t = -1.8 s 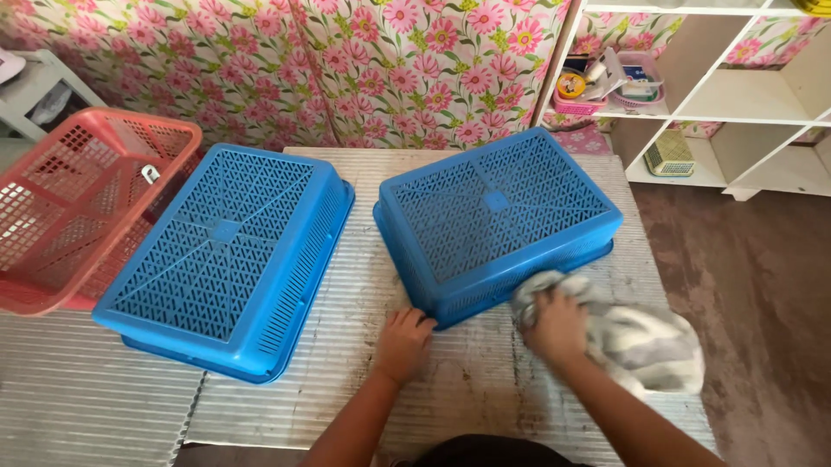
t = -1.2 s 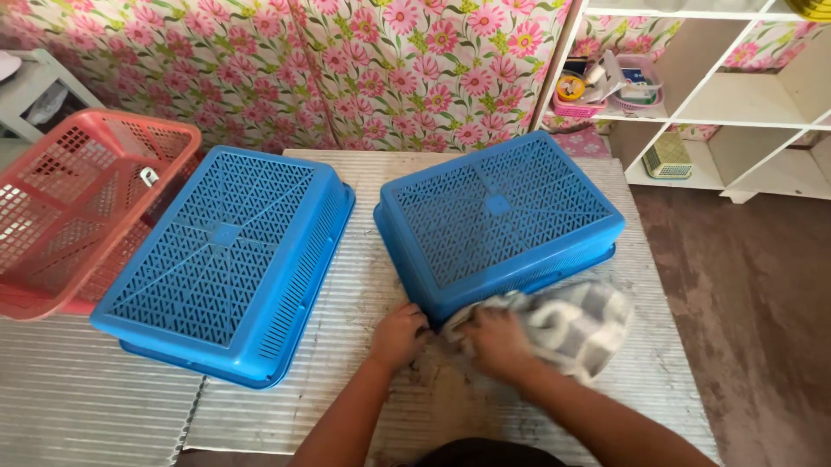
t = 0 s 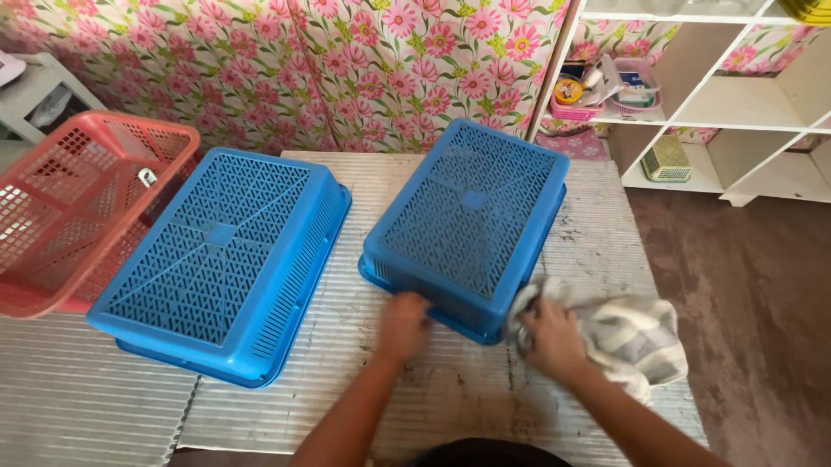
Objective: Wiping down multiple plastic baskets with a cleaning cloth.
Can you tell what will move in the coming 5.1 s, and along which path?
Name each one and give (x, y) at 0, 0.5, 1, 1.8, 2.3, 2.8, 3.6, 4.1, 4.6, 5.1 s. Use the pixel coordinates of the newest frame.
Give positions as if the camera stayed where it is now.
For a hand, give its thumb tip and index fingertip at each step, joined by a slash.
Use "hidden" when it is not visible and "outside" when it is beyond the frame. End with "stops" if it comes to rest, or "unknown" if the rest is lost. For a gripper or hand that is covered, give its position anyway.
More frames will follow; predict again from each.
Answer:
blue plastic basket: (471, 217) (442, 210) (447, 213) (444, 211) (445, 213) (443, 212) (440, 211) (453, 205) (457, 200) (464, 202)
grey and white checked cloth: (615, 339) (618, 340) (605, 344) (595, 347) (583, 345) (624, 354) (549, 362) (581, 350) (541, 345) (619, 339)
left hand: (426, 320)/(431, 308) (424, 322)/(413, 316) (445, 330)/(444, 336) (440, 325)/(440, 330) (438, 327)/(438, 330) (436, 325)/(436, 326) (401, 329)/(401, 331) (446, 328)/(446, 331) (417, 321)/(420, 306) (482, 319)/(474, 300)
right hand: (521, 344)/(518, 313) (525, 339)/(526, 309) (495, 343)/(500, 315) (499, 345)/(498, 314) (478, 351)/(480, 319) (525, 333)/(532, 304) (545, 338)/(528, 330) (496, 336)/(495, 304) (450, 357)/(441, 328) (540, 317)/(540, 289)

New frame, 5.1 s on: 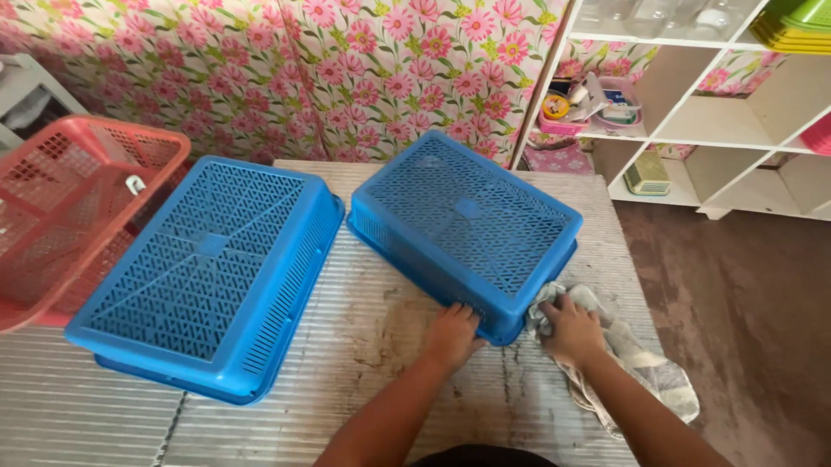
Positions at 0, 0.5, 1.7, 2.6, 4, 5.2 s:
blue plastic basket: (464, 222) (466, 223) (478, 247) (492, 248) stops
grey and white checked cloth: (621, 361) (613, 372) (646, 383) (623, 391) (612, 377) (592, 376)
left hand: (482, 340)/(475, 321) (429, 303)/(424, 287) (442, 340)/(446, 329) (415, 346)/(423, 342) (427, 345)/(432, 340) (391, 347)/(396, 338)
right hand: (540, 338)/(540, 309) (522, 370)/(520, 338) (566, 365)/(582, 336) (521, 370)/(535, 344) (506, 366)/(518, 338) (501, 376)/(501, 343)

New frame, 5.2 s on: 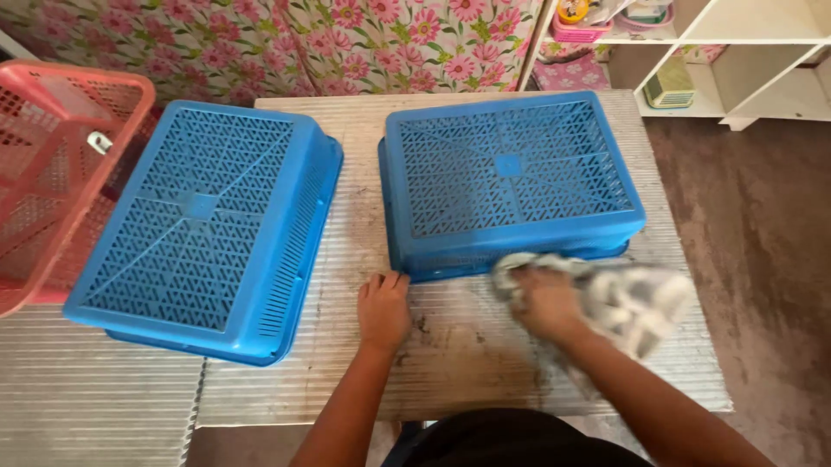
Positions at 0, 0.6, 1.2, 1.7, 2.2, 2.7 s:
blue plastic basket: (508, 178) (484, 184) (483, 199) (492, 196) (488, 196) (485, 193)
grey and white checked cloth: (610, 302) (607, 313) (580, 277) (619, 297) (593, 268) (613, 300)
left hand: (403, 291)/(408, 281) (443, 285)/(445, 280) (459, 267)/(452, 249) (465, 280)/(457, 250) (462, 275)/(450, 247) (467, 268)/(485, 237)
right hand: (516, 309)/(514, 277) (511, 315)/(502, 278) (484, 270)/(480, 253) (580, 253)/(593, 244) (526, 250)/(529, 250) (581, 234)/(600, 220)

